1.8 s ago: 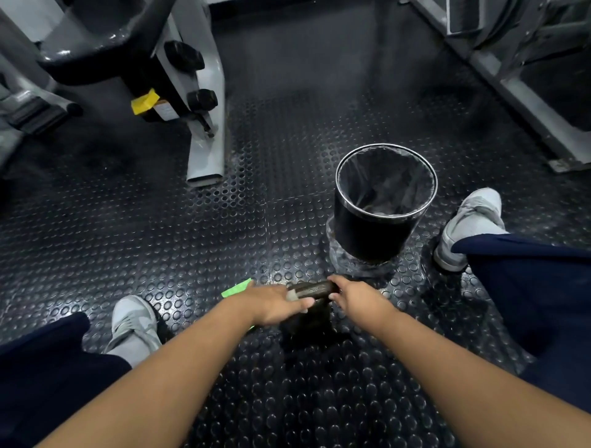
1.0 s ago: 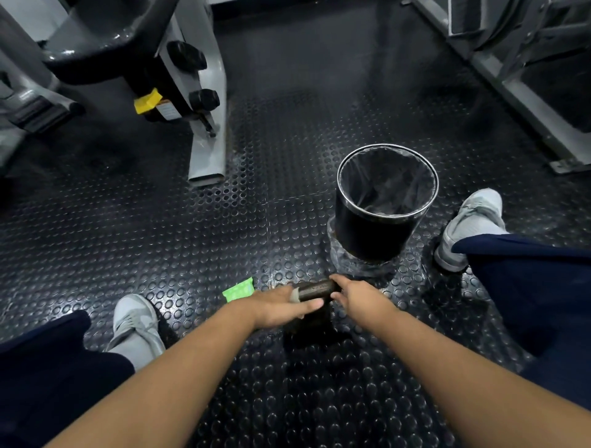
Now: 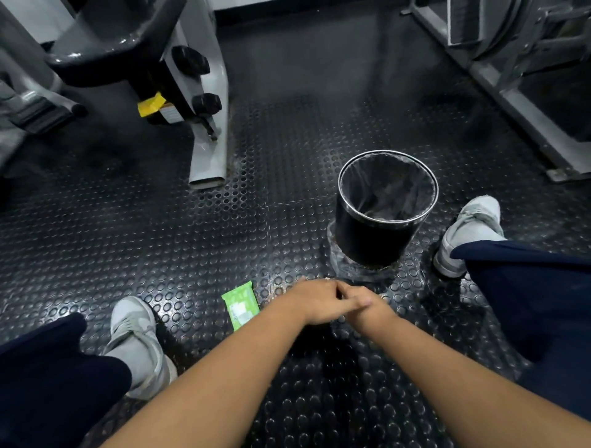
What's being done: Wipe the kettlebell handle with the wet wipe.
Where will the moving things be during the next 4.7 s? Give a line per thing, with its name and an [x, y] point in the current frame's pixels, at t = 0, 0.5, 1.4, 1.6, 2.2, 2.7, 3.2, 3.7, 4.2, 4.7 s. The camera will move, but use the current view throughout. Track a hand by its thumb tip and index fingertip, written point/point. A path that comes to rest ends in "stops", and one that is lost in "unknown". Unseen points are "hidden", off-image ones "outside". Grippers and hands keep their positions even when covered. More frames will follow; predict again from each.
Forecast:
white wet wipe: [295, 309] [286, 314] [322, 294] [330, 289] [328, 282] [307, 311] [282, 312] [316, 306] [326, 305] [308, 307]
left hand: [370, 298]/[338, 307] [308, 287]/[295, 294] [344, 289]/[338, 308] [337, 294]/[330, 293] [344, 299]/[335, 303] [317, 288]/[311, 299] [288, 289]/[283, 306] [325, 282]/[321, 296] [343, 283]/[328, 302] [305, 291]/[293, 307]
right hand: [344, 309]/[331, 300] [334, 297]/[332, 284] [341, 300]/[338, 298] [338, 299]/[332, 289] [346, 302]/[333, 286] [333, 298]/[333, 283] [334, 297]/[333, 281] [336, 298]/[332, 284] [338, 298]/[337, 287] [334, 298]/[332, 283]

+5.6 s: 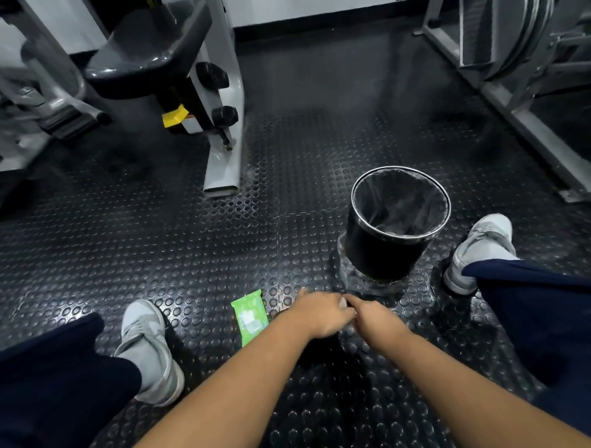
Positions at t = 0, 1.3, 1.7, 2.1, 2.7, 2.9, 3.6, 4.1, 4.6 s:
white wet wipe: [344, 303] [306, 315] [281, 312] [341, 284] [308, 322] [278, 331] [302, 318] [283, 325] [295, 320]
left hand: [351, 308]/[340, 311] [301, 302]/[302, 307] [283, 288]/[279, 291] [333, 287]/[340, 276] [297, 312]/[308, 299] [299, 312]/[308, 306] [296, 315]/[307, 309] [289, 309]/[290, 320] [297, 314]/[303, 314]
right hand: [351, 318]/[342, 303] [342, 316]/[347, 309] [335, 306]/[342, 319] [343, 285]/[332, 286] [326, 317]/[313, 306] [298, 318]/[285, 307] [333, 262]/[297, 297] [304, 273]/[275, 301] [317, 271]/[294, 300]

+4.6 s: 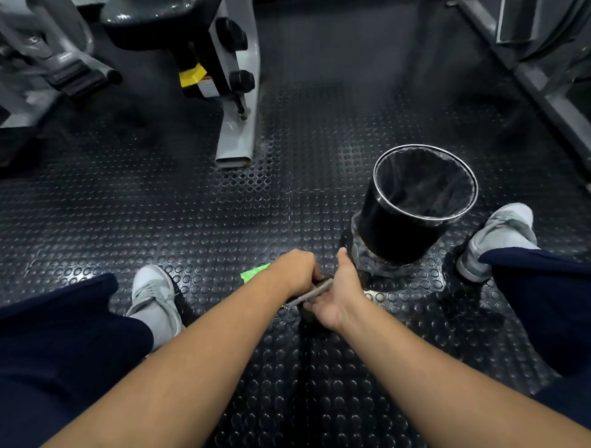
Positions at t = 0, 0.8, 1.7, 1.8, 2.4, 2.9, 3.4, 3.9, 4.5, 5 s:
white wet wipe: [310, 294] [327, 293] [327, 293] [335, 292] [327, 293] [330, 291] [331, 292] [328, 293] [333, 291] [342, 292]
left hand: [311, 288]/[317, 288] [312, 289]/[322, 278] [311, 291]/[323, 283] [312, 290]/[323, 280] [311, 290]/[320, 282] [312, 290]/[320, 284] [315, 290]/[322, 278] [313, 289]/[322, 281] [312, 289]/[319, 280] [315, 288]/[323, 278]
right hand: [337, 246]/[309, 274] [352, 246]/[328, 272] [359, 243]/[321, 273] [365, 244]/[329, 268] [354, 248]/[323, 271] [356, 245]/[325, 274] [368, 243]/[321, 273] [369, 241]/[325, 273] [366, 243]/[325, 272] [377, 255]/[339, 273]

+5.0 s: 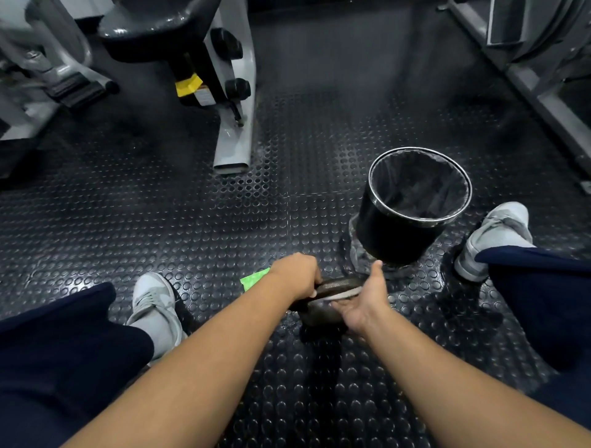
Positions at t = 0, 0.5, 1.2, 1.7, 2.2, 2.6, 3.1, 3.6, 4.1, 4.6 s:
white wet wipe: [340, 295] [337, 293] [334, 293] [341, 292] [342, 292] [316, 303] [322, 300] [318, 303] stops
right hand: [373, 257]/[337, 275] [370, 264]/[332, 276] [368, 265]/[329, 275] [381, 262]/[342, 273] [379, 268]/[339, 278] [347, 268]/[307, 280] [353, 266]/[317, 278] [347, 268]/[312, 280] [338, 272]/[308, 285] [339, 273]/[306, 293]

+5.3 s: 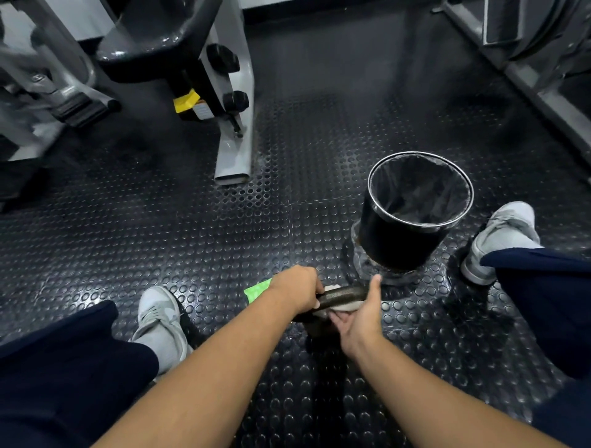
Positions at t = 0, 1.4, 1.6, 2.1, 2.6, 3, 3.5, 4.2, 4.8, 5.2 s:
white wet wipe: [342, 303] [315, 315] [340, 301] [339, 301] [336, 304] [308, 323] [315, 288] [281, 251] [296, 295] [297, 312]
left hand: [316, 303]/[323, 292] [314, 302]/[321, 293] [317, 304]/[323, 292] [316, 303]/[323, 291] [316, 302]/[324, 290] [316, 300]/[323, 290] [319, 257]/[329, 279] [281, 233]/[278, 234] [307, 291]/[303, 295] [280, 301]/[284, 298]
right hand: [374, 275]/[344, 289] [337, 282]/[307, 294] [372, 271]/[342, 283] [369, 270]/[340, 285] [362, 271]/[332, 288] [321, 310]/[313, 314] [307, 278]/[310, 274] [287, 242]/[292, 246] [319, 308]/[320, 288] [319, 312]/[324, 295]

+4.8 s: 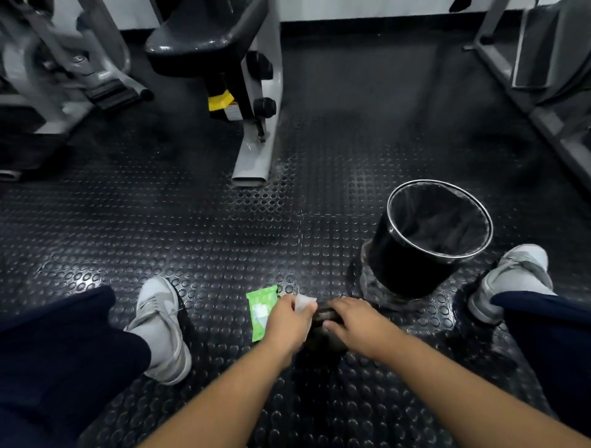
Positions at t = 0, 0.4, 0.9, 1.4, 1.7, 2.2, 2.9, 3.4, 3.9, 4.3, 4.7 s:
white wet wipe: [304, 306] [300, 323] [300, 321] [319, 330] [302, 325] [306, 334] [311, 334] [314, 334] [300, 338] [313, 329] [300, 336]
left hand: [315, 304]/[310, 307] [285, 310]/[289, 308] [303, 308]/[309, 323] [304, 310]/[304, 318] [290, 314]/[295, 323] [295, 308]/[305, 319] [312, 294]/[314, 313] [308, 295]/[307, 309] [307, 280]/[314, 317] [318, 276]/[314, 305] [312, 287]/[311, 318]

